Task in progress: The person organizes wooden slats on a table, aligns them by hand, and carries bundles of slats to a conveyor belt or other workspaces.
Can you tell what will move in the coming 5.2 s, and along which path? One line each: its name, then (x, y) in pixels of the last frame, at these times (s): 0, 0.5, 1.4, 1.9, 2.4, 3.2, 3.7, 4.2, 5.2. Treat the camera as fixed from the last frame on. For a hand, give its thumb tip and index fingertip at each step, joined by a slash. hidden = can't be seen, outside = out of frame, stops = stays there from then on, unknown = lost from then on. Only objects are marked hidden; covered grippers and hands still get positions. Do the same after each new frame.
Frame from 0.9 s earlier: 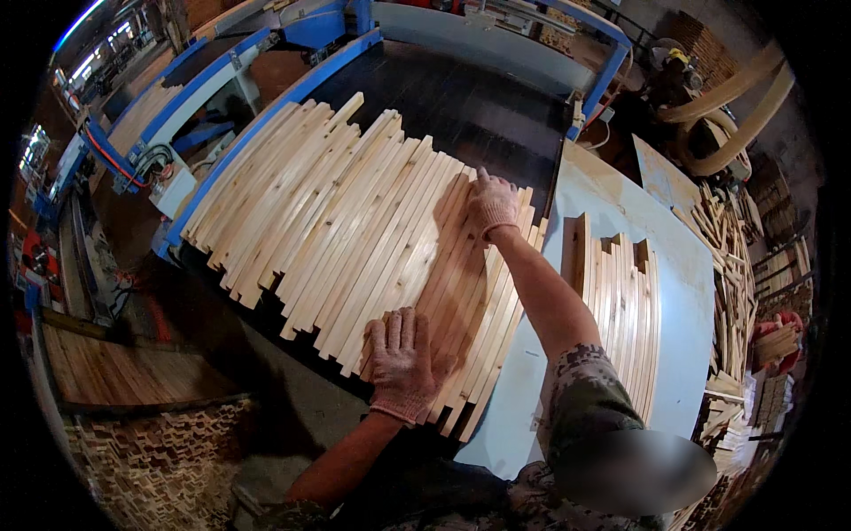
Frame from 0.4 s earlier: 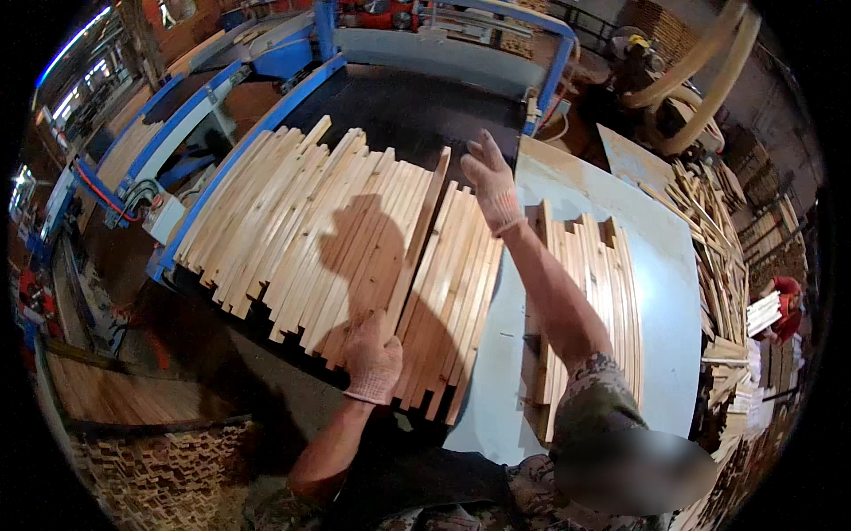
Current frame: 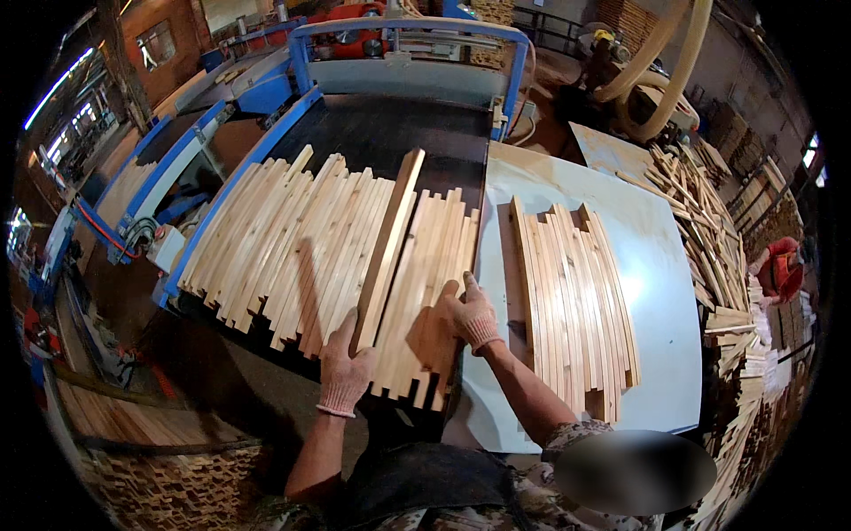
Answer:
long wooden slat: (386, 252) (430, 299) (447, 317) (231, 342) (220, 375) outside outside outside outside
left hand: (368, 351)/(352, 310) (393, 384)/(376, 344) (285, 343)/(266, 316) (138, 254)/(125, 241) (127, 277)/(134, 274) (264, 372)/(264, 366) (300, 400)/(294, 397) (327, 433)/(322, 429) (277, 423)/(274, 413)
right hand: (449, 298)/(467, 275) (476, 318)/(485, 300) (444, 373)/(445, 366) (286, 393)/(301, 394) (260, 402)/(279, 394) (320, 519)/(349, 523) outside outside outside

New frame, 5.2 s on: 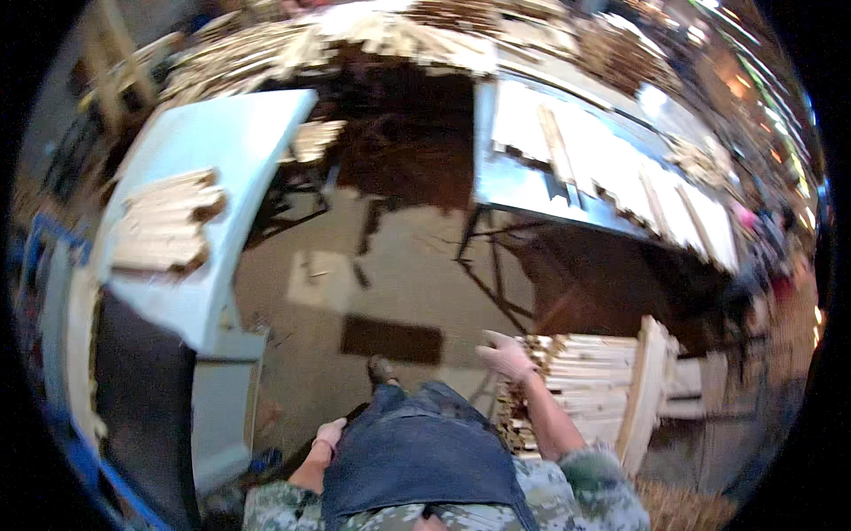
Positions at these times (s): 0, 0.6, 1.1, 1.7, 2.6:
left hand: (340, 422)/(336, 428) (307, 364)/(306, 370) (347, 284)/(341, 290) (387, 215)/(383, 221) (518, 190)/(514, 196)
right hand: (475, 351)/(481, 335) (453, 320)/(461, 318) (475, 306)/(482, 310) (506, 285)/(508, 294) (545, 213)/(542, 220)

